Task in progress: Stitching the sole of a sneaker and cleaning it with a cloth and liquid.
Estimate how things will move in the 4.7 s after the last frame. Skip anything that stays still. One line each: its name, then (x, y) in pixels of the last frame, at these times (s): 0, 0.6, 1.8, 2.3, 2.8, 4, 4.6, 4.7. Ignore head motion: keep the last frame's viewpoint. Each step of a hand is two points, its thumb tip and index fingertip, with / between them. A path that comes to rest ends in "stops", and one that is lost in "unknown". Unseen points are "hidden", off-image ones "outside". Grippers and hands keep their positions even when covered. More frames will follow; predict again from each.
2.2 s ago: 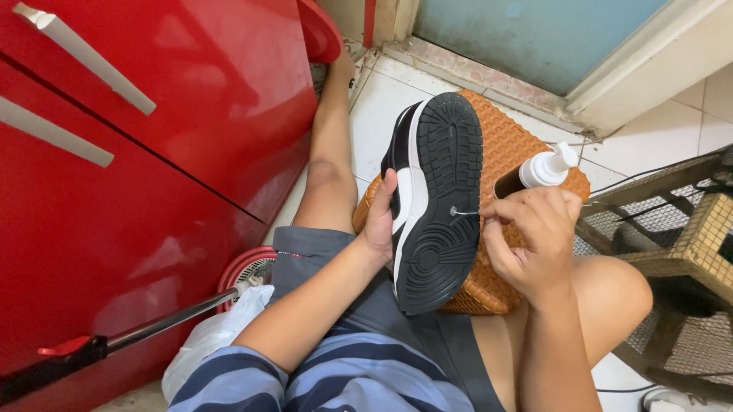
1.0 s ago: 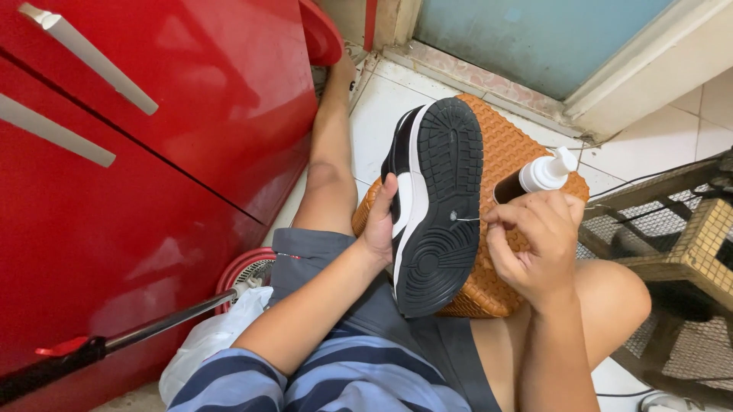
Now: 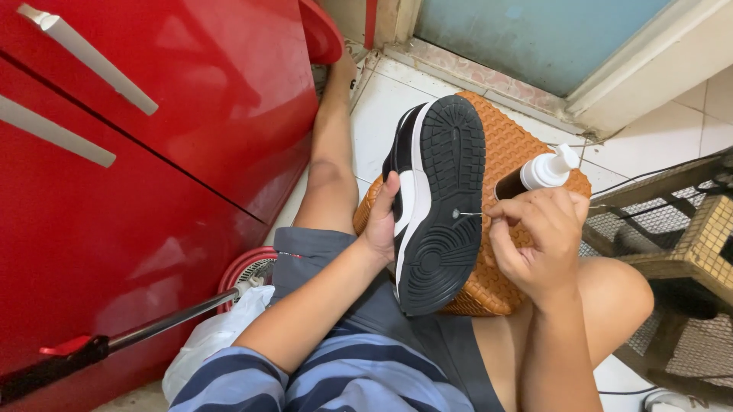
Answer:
thin metal pick tool: (482, 214) (483, 213) (484, 216) (481, 212) (481, 214) (481, 215) (531, 201) (519, 205)
left hand: (393, 174)/(419, 186) (390, 171)/(418, 187) (389, 173)/(418, 185) (392, 173)/(423, 181) (392, 173)/(420, 185) (391, 175)/(424, 183) (381, 174)/(431, 164) (381, 176)/(426, 168)
right hand: (496, 209)/(487, 213) (496, 210)/(486, 214) (497, 211)/(490, 216) (494, 209)/(486, 213) (492, 209)/(485, 213) (496, 214)/(485, 215) (556, 222)/(542, 204) (545, 232)/(528, 211)

